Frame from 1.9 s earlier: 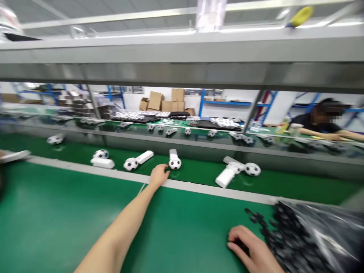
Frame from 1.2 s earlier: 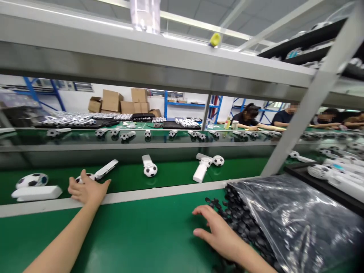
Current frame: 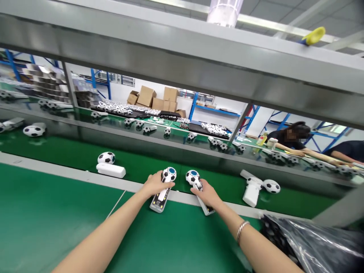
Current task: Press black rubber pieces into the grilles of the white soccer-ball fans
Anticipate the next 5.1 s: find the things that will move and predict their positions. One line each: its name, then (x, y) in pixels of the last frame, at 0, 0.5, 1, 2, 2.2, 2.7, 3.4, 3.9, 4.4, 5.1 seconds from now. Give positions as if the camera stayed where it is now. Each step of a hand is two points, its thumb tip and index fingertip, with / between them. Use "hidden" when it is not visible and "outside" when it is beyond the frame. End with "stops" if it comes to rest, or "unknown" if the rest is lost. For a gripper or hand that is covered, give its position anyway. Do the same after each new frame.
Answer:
white soccer-ball fan: (164, 188) (173, 193) (193, 197) (192, 195) (185, 188) (157, 166) (144, 162) (156, 164) stops
white soccer-ball fan: (199, 191) (209, 198) (233, 206) (228, 202) (227, 201) (223, 199) (220, 176) (283, 192) stops
white soccer-ball fan: (110, 165) (110, 165) (110, 165) (110, 165) (110, 165) (110, 165) (110, 165) (186, 187) (201, 237) (196, 240)
left hand: (173, 184)/(167, 176) (182, 197)/(174, 191) (203, 210)/(200, 192) (202, 217)/(194, 185) (195, 206)/(187, 179) (165, 178)/(161, 160) (146, 164)/(144, 160) (168, 181)/(159, 173) (210, 222)/(200, 190) (192, 200)/(199, 179)
right hand: (193, 187)/(198, 180) (207, 203)/(207, 204) (228, 209)/(223, 208) (232, 211)/(225, 208) (232, 212)/(225, 209) (230, 211)/(224, 208) (209, 181)/(213, 173) (194, 198)/(193, 190) (216, 257)/(202, 241) outside/(203, 265)

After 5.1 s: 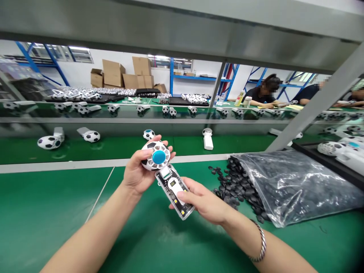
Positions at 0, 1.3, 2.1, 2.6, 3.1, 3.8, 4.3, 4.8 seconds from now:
white soccer-ball fan: (167, 178) (180, 174) (189, 171) (192, 165) (186, 156) (217, 149) stops
white soccer-ball fan: (52, 140) (52, 140) (52, 140) (52, 140) (52, 140) (105, 130) hidden hidden
white soccer-ball fan: (89, 135) (89, 135) (89, 135) (89, 135) (89, 135) (89, 135) (159, 127) (190, 177)
left hand: (152, 150)/(160, 137) (164, 155)/(170, 153) (170, 164)/(172, 155) (168, 166)/(166, 155) unknown
right hand: (176, 193)/(171, 188) (185, 199)/(173, 181) (190, 196)/(178, 175) (189, 196)/(178, 177) (194, 165)/(187, 164) (161, 142)/(161, 130) (167, 143)/(168, 131) (176, 171)/(181, 167)

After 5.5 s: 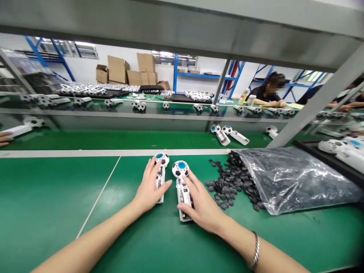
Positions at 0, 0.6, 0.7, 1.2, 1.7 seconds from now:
left hand: (169, 183)/(164, 163) (155, 206)/(159, 188) (155, 206)/(160, 187) stops
right hand: (181, 205)/(183, 177) (191, 224)/(187, 201) (191, 224)/(187, 201) (191, 219)/(186, 201) (190, 217)/(186, 201)

